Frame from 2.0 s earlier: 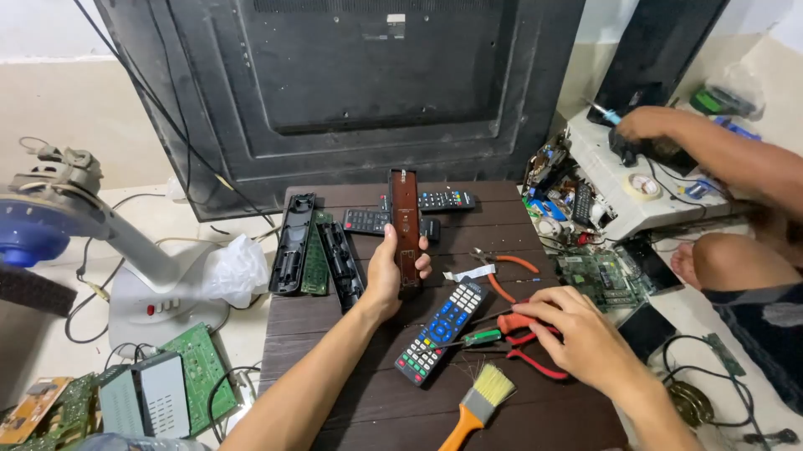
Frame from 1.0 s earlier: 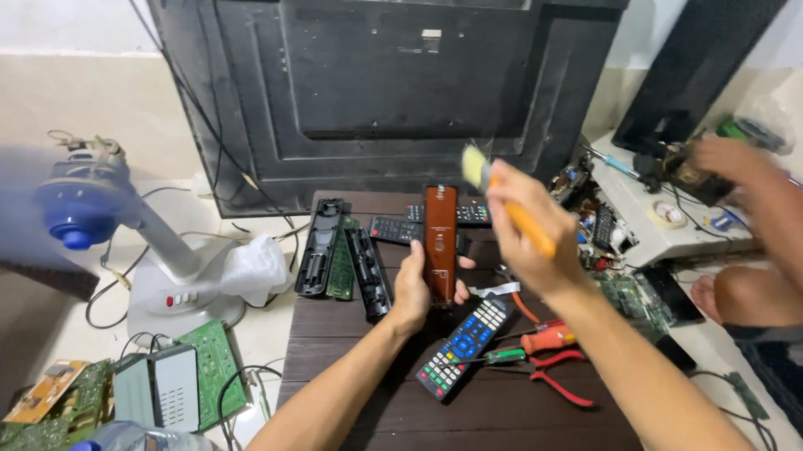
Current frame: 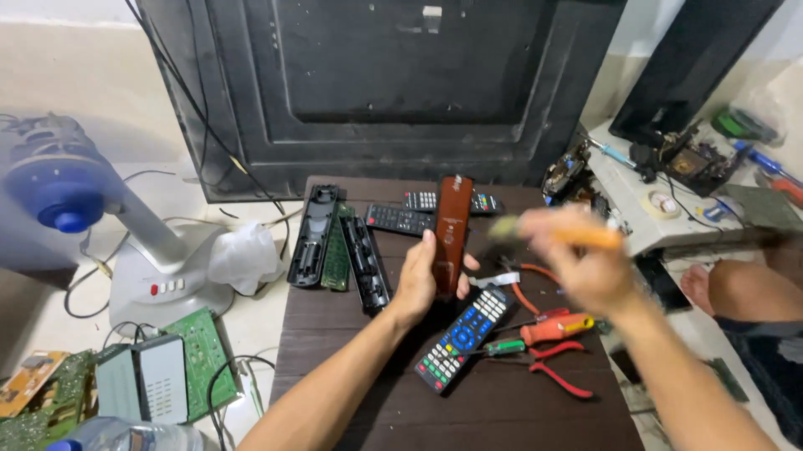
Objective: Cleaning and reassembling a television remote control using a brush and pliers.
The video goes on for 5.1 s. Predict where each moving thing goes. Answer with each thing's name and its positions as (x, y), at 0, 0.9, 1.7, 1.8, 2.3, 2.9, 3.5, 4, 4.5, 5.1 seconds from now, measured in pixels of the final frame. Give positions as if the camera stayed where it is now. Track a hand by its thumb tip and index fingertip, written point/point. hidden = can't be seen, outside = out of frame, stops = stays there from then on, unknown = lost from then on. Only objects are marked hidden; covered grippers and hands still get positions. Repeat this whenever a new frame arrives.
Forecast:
paintbrush with orange handle: (556, 233) (508, 243) stops
large orange and yellow screwdriver: (547, 330) (547, 330) (547, 330) (547, 330) (547, 330) (553, 330) (579, 314) stops
small red screwdriver: (551, 316) hidden hidden hidden hidden hidden (559, 310) hidden hidden (545, 267)
small white strip: (496, 279) (491, 276) (531, 226) stops
left hand: (426, 221)/(474, 256) (440, 225)/(462, 249) (435, 221)/(469, 251) (421, 217)/(471, 250) (440, 231)/(456, 245) (437, 228)/(453, 243) (438, 228)/(455, 244) (437, 229)/(455, 245) (438, 230)/(455, 245) (440, 231)/(462, 235)
right hand: (537, 238)/(529, 239) (511, 291)/(503, 272) (528, 304)/(534, 270) (527, 305)/(532, 264) (526, 297)/(515, 263) (555, 341)/(542, 327) (546, 317)/(538, 305) (535, 311)/(553, 319) (535, 257)/(542, 265) (496, 351)/(493, 339)

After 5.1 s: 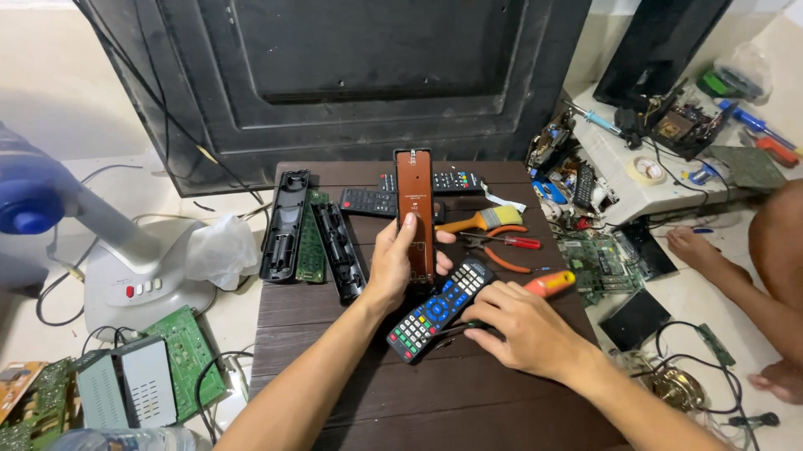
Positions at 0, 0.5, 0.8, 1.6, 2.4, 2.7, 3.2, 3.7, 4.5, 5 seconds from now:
red-handled needle-nose pliers: (526, 346) (526, 346) (526, 346) (526, 346) (539, 326) (505, 277) (496, 327) (523, 277) (470, 282) (471, 282)
large orange and yellow screwdriver: (542, 287) (542, 287) (519, 299) (519, 231) (528, 230) stops
small green screwdriver: (474, 324) (522, 252) (517, 256) (517, 256) (517, 256) (517, 256) (517, 256) (517, 256) hidden hidden
left hand: (408, 214)/(432, 218) (406, 213)/(428, 228) (406, 212)/(426, 228) (410, 215)/(435, 216) (411, 216)/(433, 222) (404, 213)/(428, 224) (384, 207)/(433, 209) (372, 209)/(434, 203) (379, 203)/(434, 218) (385, 204)/(439, 219)
right hand: (471, 334)/(467, 323) (515, 257)/(510, 241) (527, 313)/(518, 291) (523, 236)/(512, 223) (540, 341)/(534, 317) (486, 292)/(496, 275) (506, 339)/(497, 314) (522, 293)/(522, 264) (467, 285)/(465, 267) (466, 284)/(469, 263)

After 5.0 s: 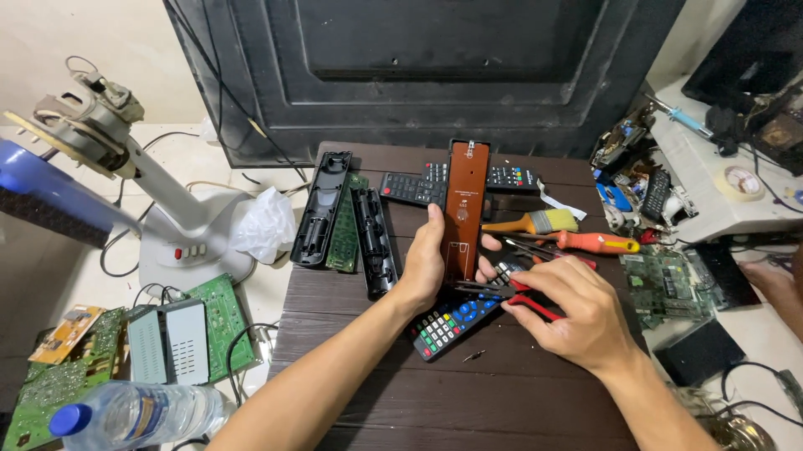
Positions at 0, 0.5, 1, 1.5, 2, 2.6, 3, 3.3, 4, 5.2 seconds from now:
opened remote with brown circuit board: (464, 213) (465, 210) (461, 211) (467, 211) (467, 212) (461, 210) (451, 197) (458, 197) (465, 200) (468, 200)
left hand: (426, 199)/(485, 219) (428, 199)/(484, 220) (426, 197)/(485, 230) (434, 193)/(492, 238) (435, 195)/(491, 240) (425, 193)/(490, 234) (411, 193)/(482, 213) (420, 193)/(468, 206) (424, 195)/(472, 211) (428, 198)/(480, 213)

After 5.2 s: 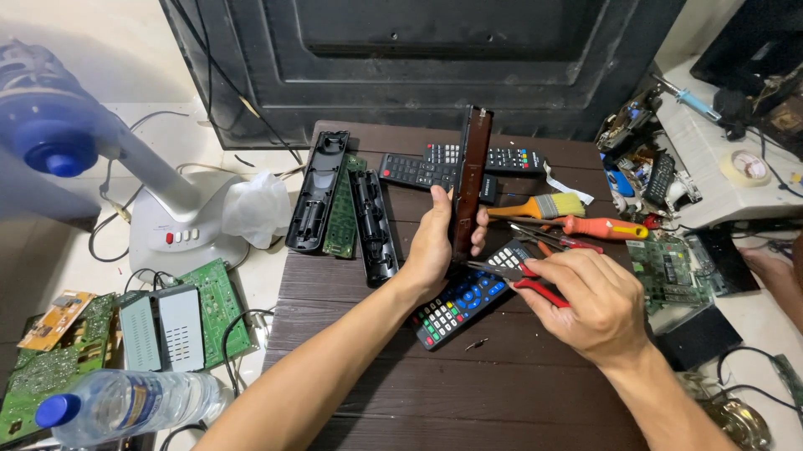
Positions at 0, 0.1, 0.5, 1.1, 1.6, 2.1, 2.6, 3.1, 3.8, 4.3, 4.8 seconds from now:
left hand: (429, 183)/(483, 199) (433, 184)/(483, 203) (441, 187)/(486, 196) (423, 179)/(485, 215) (443, 186)/(487, 195) (452, 189)/(477, 173) (464, 194)/(473, 168) (458, 191)/(470, 166) stops

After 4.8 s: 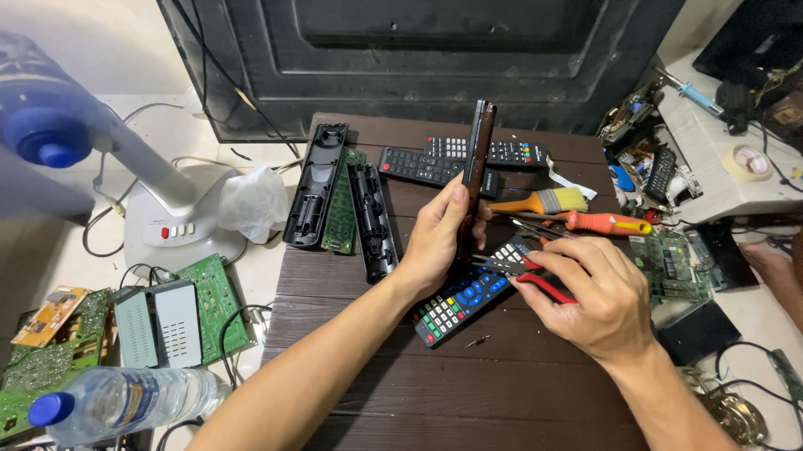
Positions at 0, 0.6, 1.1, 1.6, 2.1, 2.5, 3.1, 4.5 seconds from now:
red-handled needle-nose pliers: (524, 269) (524, 274) (523, 276) (524, 270) (524, 270) (524, 270) (523, 273) (558, 258)
left hand: (459, 184)/(476, 164) (471, 188)/(483, 166) (463, 184)/(481, 166) (462, 183)/(481, 166) (463, 184)/(482, 168) (464, 184)/(482, 167) (464, 185)/(483, 169) (467, 191)/(473, 180)
right hand: (520, 271)/(533, 252) (514, 273)/(538, 258) (512, 277)/(534, 255) (519, 271)/(537, 251) (516, 272)/(536, 250) (517, 272)/(536, 249) (515, 275)/(534, 256) (540, 267)/(564, 251)

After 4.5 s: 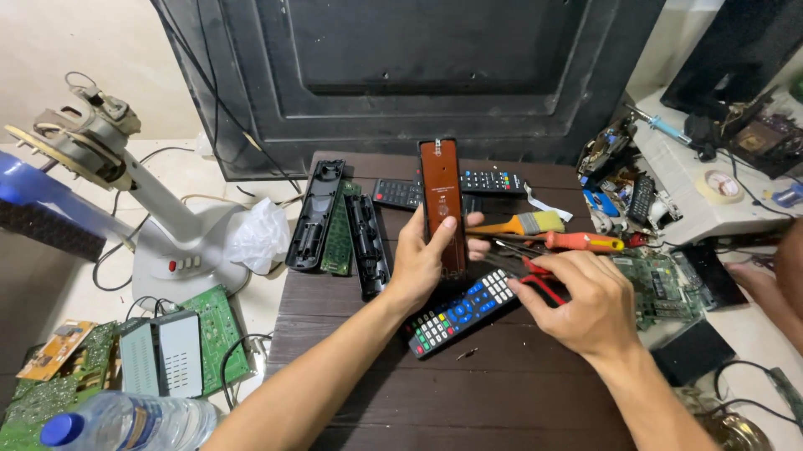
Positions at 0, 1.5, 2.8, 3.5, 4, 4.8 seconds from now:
opened remote with brown circuit board: (443, 207) (438, 206) (432, 211) (402, 198) (400, 202) (397, 205)
paintbrush with orange handle: (517, 225) (532, 136) (558, 359) (558, 370) stops
red-handled needle-nose pliers: (534, 273) (504, 345) stops
black remote with dark buttons: (410, 195) (410, 195) (410, 195) (434, 206) (447, 204) (468, 234)
black remote with white buttons: (482, 183) (482, 183) (482, 183) (482, 183) (482, 183) (448, 192)
left hand: (449, 215)/(454, 206) (445, 217)/(453, 198) (413, 207)/(447, 203) (378, 205)/(412, 193) (382, 207)/(416, 195) (384, 214)/(412, 196)
right hand: (516, 281)/(537, 266) (554, 176)/(554, 165) (561, 365)/(545, 319) (450, 228)/(452, 197) (478, 201)/(471, 209) (495, 199)/(484, 183)

